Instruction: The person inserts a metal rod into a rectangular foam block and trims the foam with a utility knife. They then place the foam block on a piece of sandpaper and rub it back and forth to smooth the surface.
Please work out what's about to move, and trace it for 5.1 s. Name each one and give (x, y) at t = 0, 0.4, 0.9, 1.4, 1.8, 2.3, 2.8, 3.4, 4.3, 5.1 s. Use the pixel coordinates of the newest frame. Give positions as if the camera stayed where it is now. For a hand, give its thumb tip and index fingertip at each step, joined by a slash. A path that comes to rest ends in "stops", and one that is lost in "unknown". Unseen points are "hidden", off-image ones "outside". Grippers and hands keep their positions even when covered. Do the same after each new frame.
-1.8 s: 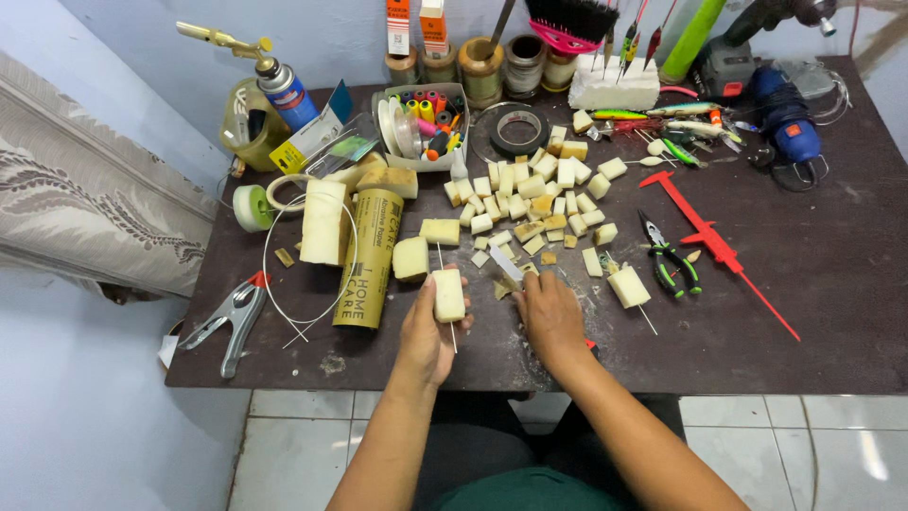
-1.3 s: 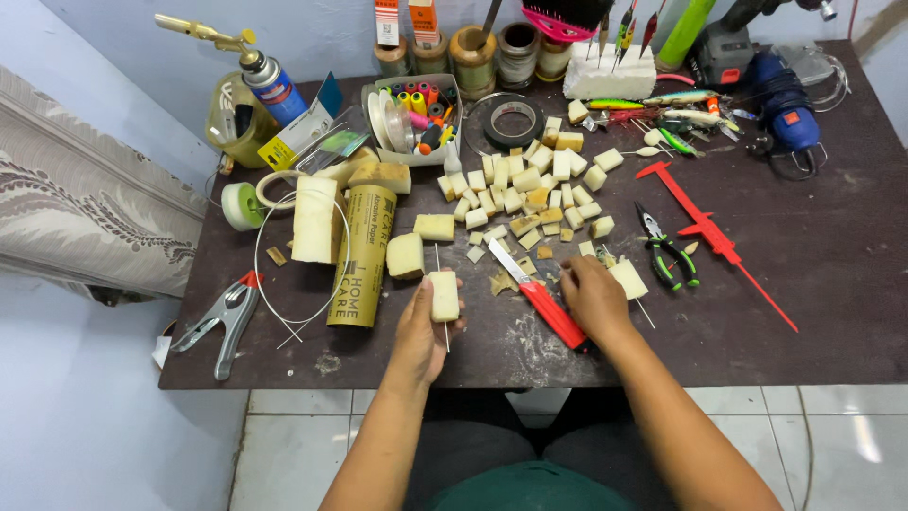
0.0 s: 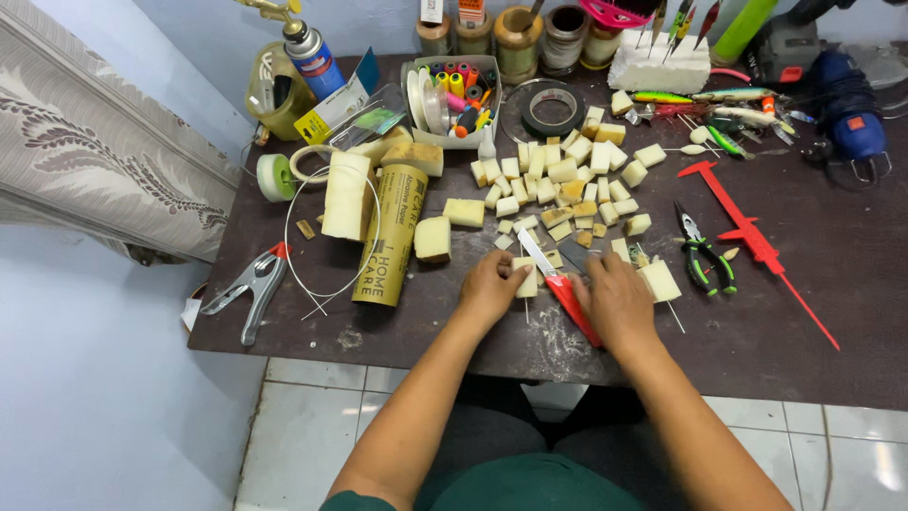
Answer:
foam block on a metal rod: (525, 277) (527, 276) (577, 262) stops
red utility knife: (562, 291) (574, 285) (620, 288) (602, 284) (600, 285) (601, 285) (601, 286) (609, 294) stops
sandpaper sheet: (390, 236) (390, 236) (390, 236) (390, 236) (390, 232) (390, 228) (417, 228) (495, 260) (492, 244) (482, 315)
left hand: (529, 272)/(513, 262) (530, 270)/(517, 261) (581, 256)/(566, 245) (449, 270)/(434, 242) (411, 267)/(380, 229) (398, 264)/(380, 225) (421, 277)/(382, 224) (512, 277)/(493, 247) (417, 258)/(429, 262) (425, 324)/(424, 316)
right hand: (571, 280)/(590, 271) (569, 302)/(581, 279) (609, 302)/(628, 275) (593, 299)/(610, 278) (590, 299)/(609, 277) (590, 299)/(610, 277) (593, 297)/(616, 271) (508, 297)/(532, 243) (572, 263)/(557, 258) (559, 334)/(547, 310)

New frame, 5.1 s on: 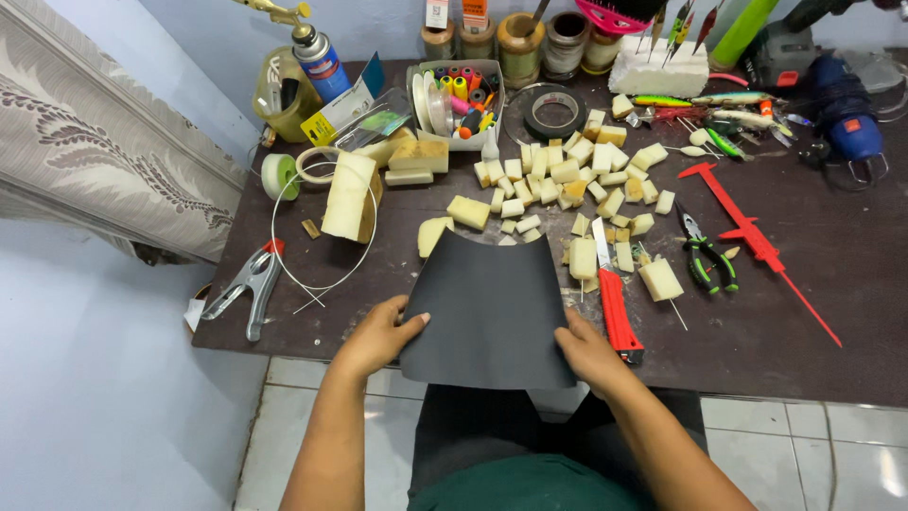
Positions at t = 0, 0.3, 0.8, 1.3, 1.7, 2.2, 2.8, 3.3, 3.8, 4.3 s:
red utility knife: (611, 292) (611, 292) (611, 292) (611, 292) (611, 292) (611, 292) (614, 289) (640, 292) (576, 325) (560, 320)
sandpaper sheet: (487, 312) (489, 310) (503, 294) (500, 275) (498, 265) (495, 262) (495, 257) (487, 262) (483, 263) (475, 269)
left hand: (430, 320)/(429, 313) (441, 326)/(442, 318) (442, 302)/(436, 296) (483, 294)/(492, 284) (516, 280)/(502, 266) (526, 269)/(519, 243) (541, 275)/(514, 244) (540, 276)/(510, 243) (537, 275)/(508, 243) (519, 252)/(508, 232)
right hand: (563, 331)/(550, 308) (559, 332)/(560, 277) (554, 325)/(551, 283) (551, 296)/(542, 254) (549, 285)/(547, 252) (566, 287)/(558, 252) (590, 322)/(597, 300) (636, 312)/(644, 277) (568, 333)/(570, 320) (553, 322)/(549, 312)

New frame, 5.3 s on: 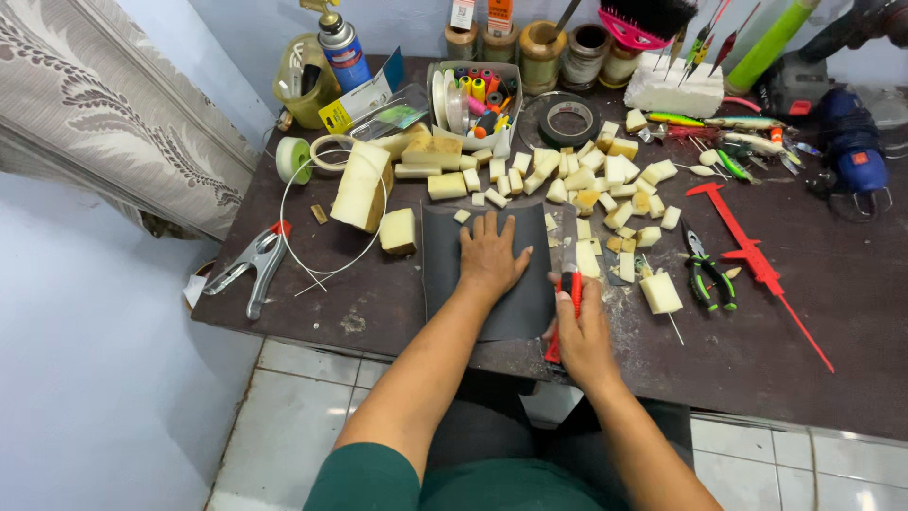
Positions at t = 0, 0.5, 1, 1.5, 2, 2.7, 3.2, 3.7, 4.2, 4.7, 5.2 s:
red utility knife: (570, 287) (534, 270) (521, 266) (542, 269) (521, 268) (519, 269) (518, 269) (516, 268) (516, 269) (517, 272) (520, 284)
left hand: (528, 251)/(510, 220) (516, 244)/(513, 218) (509, 242)/(508, 218) stops
right hand: (562, 292)/(556, 273) (519, 270)/(526, 232) (516, 267)/(519, 234) (532, 258)/(543, 227) (517, 267)/(520, 232) (516, 269)/(519, 235) (515, 270)/(517, 235) (517, 271)/(517, 236) (517, 272)/(518, 234) (516, 278)/(519, 239) (518, 291)/(521, 252)

